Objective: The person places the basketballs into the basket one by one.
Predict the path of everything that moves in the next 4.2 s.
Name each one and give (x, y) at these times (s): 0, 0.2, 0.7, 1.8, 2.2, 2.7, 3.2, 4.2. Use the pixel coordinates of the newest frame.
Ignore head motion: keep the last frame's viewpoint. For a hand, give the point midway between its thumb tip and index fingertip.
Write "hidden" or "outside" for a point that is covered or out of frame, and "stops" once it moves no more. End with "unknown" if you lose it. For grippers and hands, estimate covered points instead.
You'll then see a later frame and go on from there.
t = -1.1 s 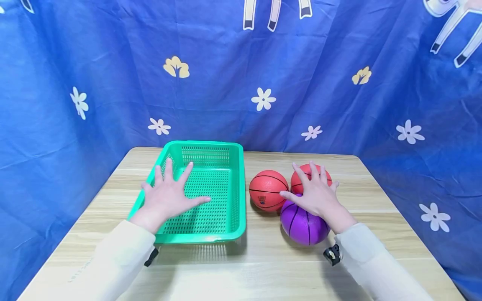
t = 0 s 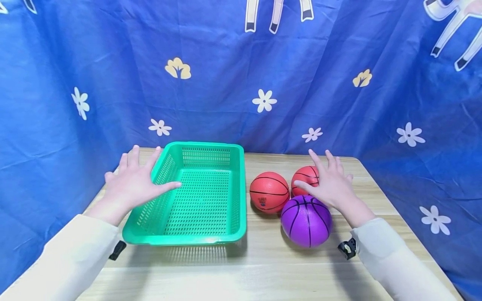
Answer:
purple basketball: (307, 221) (307, 221) (307, 221) (307, 221) (306, 222) (308, 223) (314, 219) (297, 173)
left hand: (156, 164) (147, 163) (131, 167) (129, 193) (132, 195) stops
right hand: (291, 165) (297, 166) (304, 176) (301, 209) (300, 215) (301, 217) (309, 213) (297, 166)

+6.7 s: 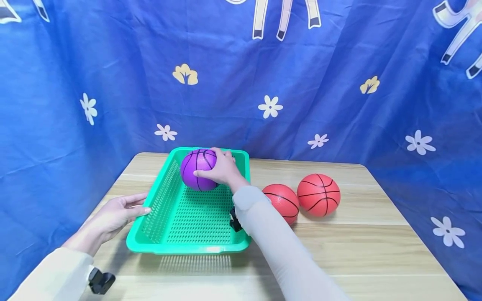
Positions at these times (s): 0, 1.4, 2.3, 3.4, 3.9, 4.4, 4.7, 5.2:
red basketball: (319, 195) (319, 195) (319, 195) (319, 195) (319, 195) (322, 196) (323, 197) (329, 196)
right hand: (190, 160) (190, 148) (217, 152) (282, 161) (301, 173) (308, 186) (309, 190) (315, 189)

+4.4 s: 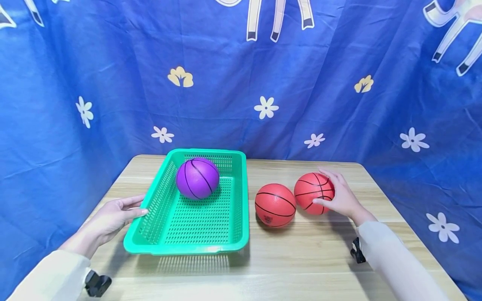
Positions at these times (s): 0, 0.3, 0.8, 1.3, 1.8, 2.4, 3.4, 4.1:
red basketball: (314, 193) (315, 194) (320, 193) (330, 176) (318, 157) (282, 151) (203, 183) (180, 214)
right hand: (304, 185) (306, 189) (312, 188) (322, 171) (311, 153) (274, 146) (192, 177) (165, 210)

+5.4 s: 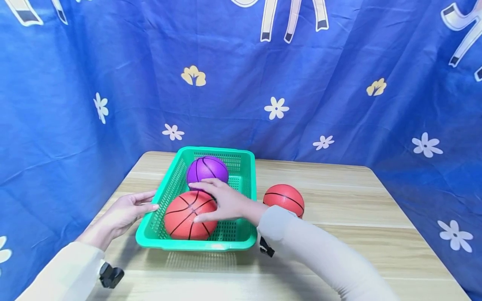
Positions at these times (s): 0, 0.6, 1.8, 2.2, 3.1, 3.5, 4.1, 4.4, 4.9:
red basketball with black logo: (284, 201) (284, 201) (284, 201) (287, 204) (292, 202) (291, 187) (276, 174) (260, 175) (240, 181)
right hand: (178, 203) (214, 187) (267, 189) (272, 199) (276, 198) (277, 182) (259, 169) (244, 169) (222, 175)

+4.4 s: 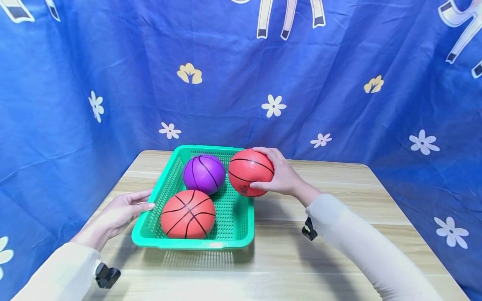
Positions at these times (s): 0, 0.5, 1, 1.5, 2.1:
red basketball with black logo: (251, 173) (232, 180) (226, 184) (220, 181) hidden
right hand: (240, 167) (218, 174) (209, 178) (208, 176) unknown

